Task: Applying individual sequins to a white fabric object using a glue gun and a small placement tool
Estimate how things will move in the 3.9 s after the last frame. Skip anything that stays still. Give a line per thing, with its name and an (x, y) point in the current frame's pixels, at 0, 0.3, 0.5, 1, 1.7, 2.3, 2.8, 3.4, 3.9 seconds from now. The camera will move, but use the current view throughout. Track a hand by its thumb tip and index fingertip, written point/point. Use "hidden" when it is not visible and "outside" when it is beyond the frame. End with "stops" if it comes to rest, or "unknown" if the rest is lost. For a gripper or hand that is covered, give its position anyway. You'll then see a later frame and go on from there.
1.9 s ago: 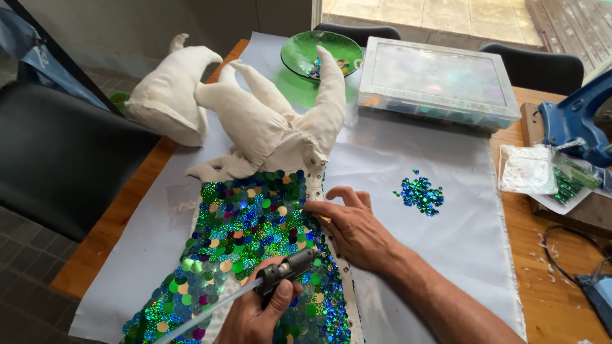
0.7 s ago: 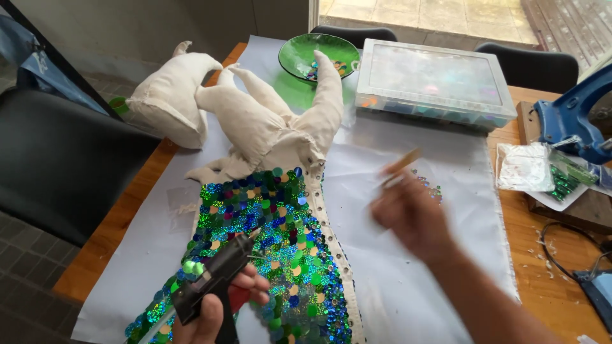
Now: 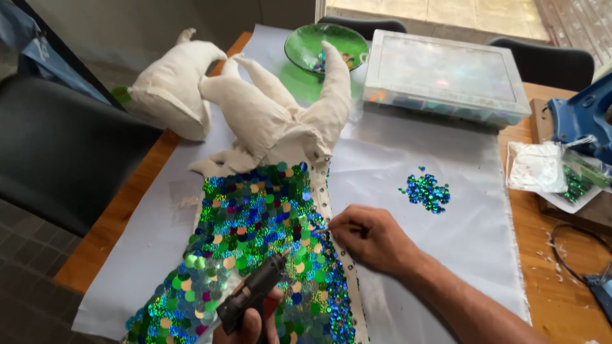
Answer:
black hot glue gun: (251, 291) (249, 293) (247, 291) (250, 289) (252, 286) (252, 287) (252, 287) (259, 281) (259, 280)
small wooden-handled placement tool: (344, 227) (329, 233) (334, 225) (337, 224) (331, 231) (330, 230) (327, 230) (328, 222) (330, 217)
left hand: (250, 308)/(259, 278) (250, 309)/(252, 278) (246, 307)/(260, 284) (251, 306)/(264, 281) (254, 303)/(275, 284) (254, 304)/(273, 282) (253, 303)/(276, 285) (259, 296)/(278, 280) (259, 295)/(278, 273)
right hand: (334, 231)/(328, 233) (336, 230)/(330, 232) (345, 222)/(335, 225) (344, 226)/(328, 217) (343, 231)/(332, 231) (333, 230)/(334, 231) (342, 228)/(332, 229) (343, 219)/(336, 222) (341, 217)/(335, 219)

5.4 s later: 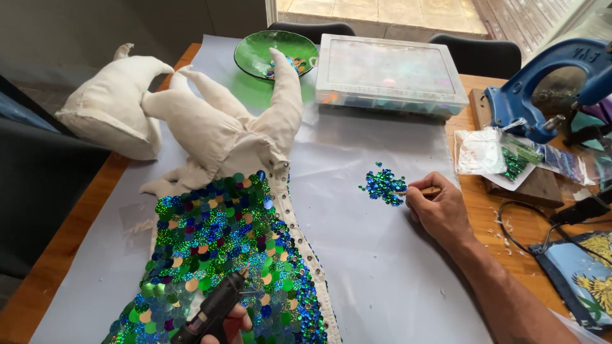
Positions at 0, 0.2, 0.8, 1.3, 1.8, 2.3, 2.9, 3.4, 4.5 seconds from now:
black hot glue gun: (212, 308) (211, 310) (211, 310) (228, 304) (251, 270) (254, 275) (253, 237) (257, 237) (259, 229)
small wooden-handled placement tool: (423, 191) (426, 191) (423, 193) (424, 194) (360, 211) (336, 231) (321, 214) (318, 228) (327, 220)
small green sequin: hidden hidden hidden hidden (325, 218) (301, 240) (289, 222) (291, 234) (296, 226)
left hand: (209, 333)/(238, 309) (203, 333)/(227, 299) (204, 328)/(226, 299) (231, 318)/(237, 300) (255, 277)/(273, 289) (260, 277)/(273, 307) (256, 238)/(277, 270) (262, 236)/(278, 268) (265, 229)/(275, 270)
right hand: (407, 192)/(412, 193) (410, 191)/(415, 193) (408, 193)/(411, 196) (410, 195)/(413, 195) (350, 213)/(352, 212) (322, 235)/(324, 236) (310, 215)/(310, 219) (309, 233)/(310, 237) (316, 222)/(315, 226)

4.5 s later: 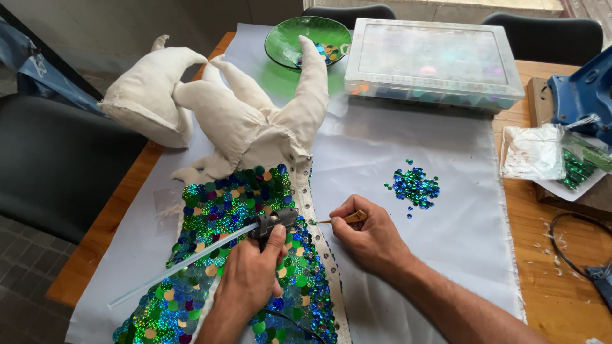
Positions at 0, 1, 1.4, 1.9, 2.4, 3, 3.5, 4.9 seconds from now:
black hot glue gun: (274, 224) (264, 241) (261, 244) (259, 248) (251, 252) stops
small wooden-handled placement tool: (345, 219) (326, 211) (321, 214) (373, 197) (443, 221) (441, 219) (440, 226) (327, 211)
small green sequin: (313, 223) (296, 213) (292, 215) hidden hidden hidden hidden hidden
small blue sequin: (409, 216) (409, 216) (409, 216) (409, 216) (409, 216) (409, 216) (409, 216) (292, 210)
left hand: (279, 223)/(288, 265) (265, 251)/(291, 261) (260, 257)/(288, 259) (257, 259)/(286, 259) (249, 265)/(278, 260) stops
right hand: (334, 220)/(333, 224) (315, 212)/(312, 217) (311, 215)/(310, 219) (362, 197)/(361, 198) (431, 221)/(430, 222) (428, 220)/(429, 221) (428, 225)/(428, 225) (316, 214)/(316, 214)

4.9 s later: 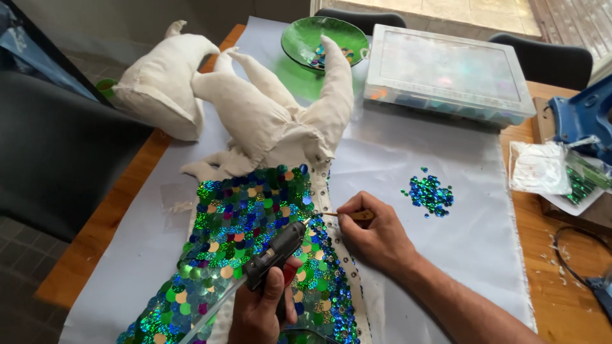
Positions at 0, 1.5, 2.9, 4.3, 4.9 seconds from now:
black hot glue gun: (275, 252) (276, 254) (272, 256) (282, 248) (297, 226)
small wooden-handled placement tool: (351, 215) (346, 220) (477, 186) (470, 205) (383, 197)
left hand: (276, 268)/(302, 265) (277, 269)/(304, 265) (272, 269)/(296, 264) (284, 260)/(307, 260) (306, 230)/(312, 257)
right hand: (340, 218)/(340, 218) (338, 225)/(341, 228) (459, 190)/(456, 180) (463, 202)/(454, 211) (380, 193)/(374, 202)

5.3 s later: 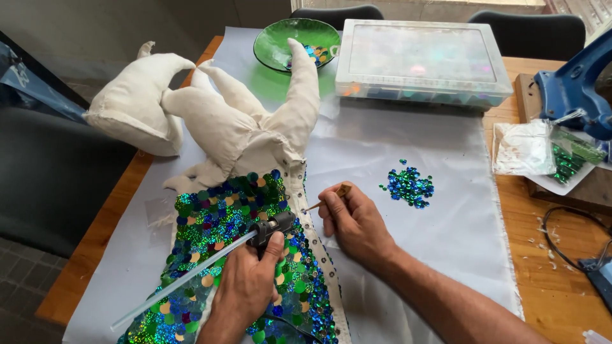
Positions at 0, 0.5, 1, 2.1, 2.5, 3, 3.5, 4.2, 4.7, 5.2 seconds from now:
black hot glue gun: (272, 228) (271, 231) (256, 242) (251, 241) (248, 239) (255, 233) (259, 234) (250, 238) (247, 238) (246, 243)
small wooden-handled placement tool: (330, 198) (326, 201) (316, 206) (411, 182) (409, 183) (317, 197) (316, 202) (311, 203) (308, 204) (361, 184)
small blue sequin: (303, 211) (303, 211) (291, 216) hidden hidden hidden hidden hidden hidden hidden
left hand: (280, 231)/(285, 262) (279, 236)/(289, 259) (257, 253)/(284, 255) (251, 254)/(278, 252) (250, 250)/(275, 253) (258, 241)/(276, 265) (265, 239)/(277, 269) (254, 246)/(275, 256) (251, 250)/(275, 256) (247, 254)/(272, 254)
right hand: (327, 194)/(319, 202) (324, 199)/(315, 203) (313, 206)/(304, 211) (405, 181)/(400, 184) (404, 181)/(399, 184) (312, 200)/(305, 200) (311, 204)/(305, 204) (306, 206)/(300, 207) (302, 207)/(297, 211) (357, 186)/(352, 184)

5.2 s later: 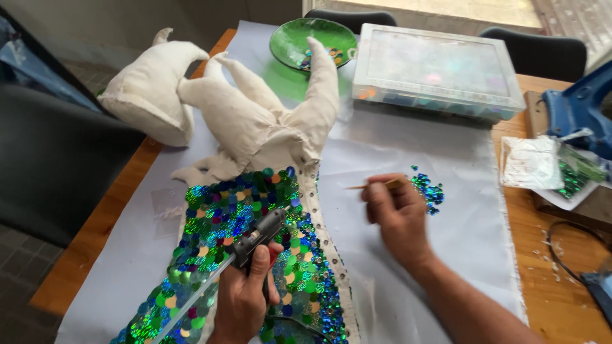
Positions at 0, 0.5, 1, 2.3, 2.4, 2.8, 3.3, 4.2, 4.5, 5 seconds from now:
black hot glue gun: (258, 238) (257, 237) (257, 237) (274, 233) (275, 232) (277, 233) (273, 235) (260, 239) (254, 243) (249, 236)
small wooden-handled placement tool: (379, 185) (427, 192) (430, 190) (336, 204) (336, 205) (335, 205) (330, 208) (328, 206) (419, 180) (452, 200)
left hand: (260, 249)/(284, 251) (260, 248)/(282, 250) (261, 249)/(282, 248) (281, 240)/(288, 268) (282, 238)/(289, 267) (286, 242)/(284, 271) (277, 242)/(291, 261) (262, 249)/(286, 257) (253, 254)/(280, 253) (251, 248)/(278, 244)
right hand: (374, 187)/(370, 185) (430, 191)/(423, 190) (424, 190)/(417, 190) (331, 206)/(323, 206) (331, 207)/(323, 206) (330, 207)/(322, 205) (325, 211)/(318, 209) (328, 211)/(320, 208) (418, 181)/(413, 177) (447, 200)/(441, 199)

